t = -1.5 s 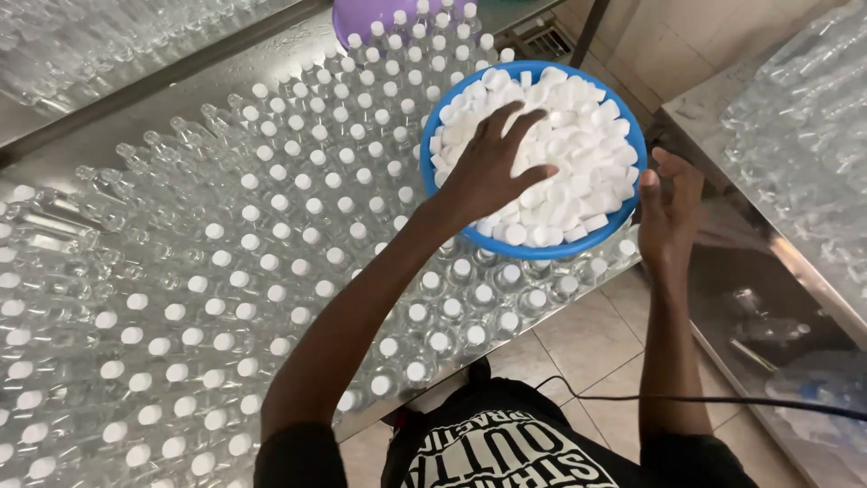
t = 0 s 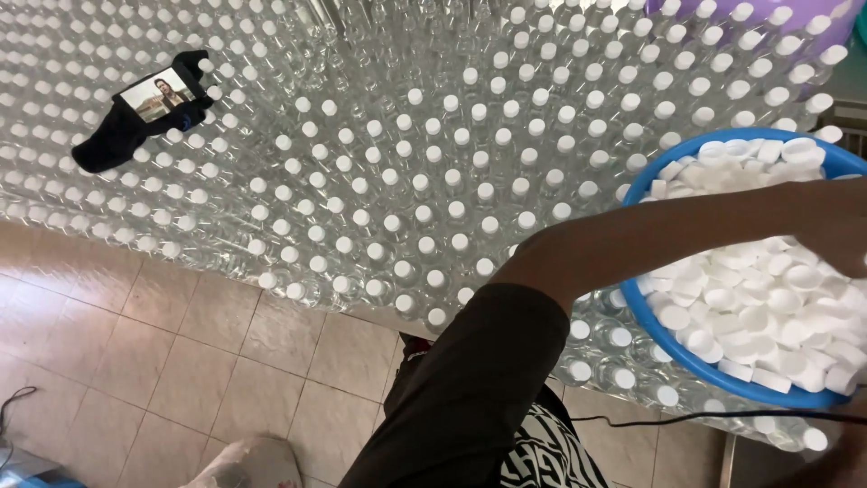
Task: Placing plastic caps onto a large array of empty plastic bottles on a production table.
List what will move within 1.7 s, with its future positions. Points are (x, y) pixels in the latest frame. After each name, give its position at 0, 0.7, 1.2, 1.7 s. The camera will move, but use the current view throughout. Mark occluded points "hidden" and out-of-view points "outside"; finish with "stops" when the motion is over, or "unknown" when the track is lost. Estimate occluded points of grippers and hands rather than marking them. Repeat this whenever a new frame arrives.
handful of white plastic caps: hidden hidden (744, 185) (573, 240)

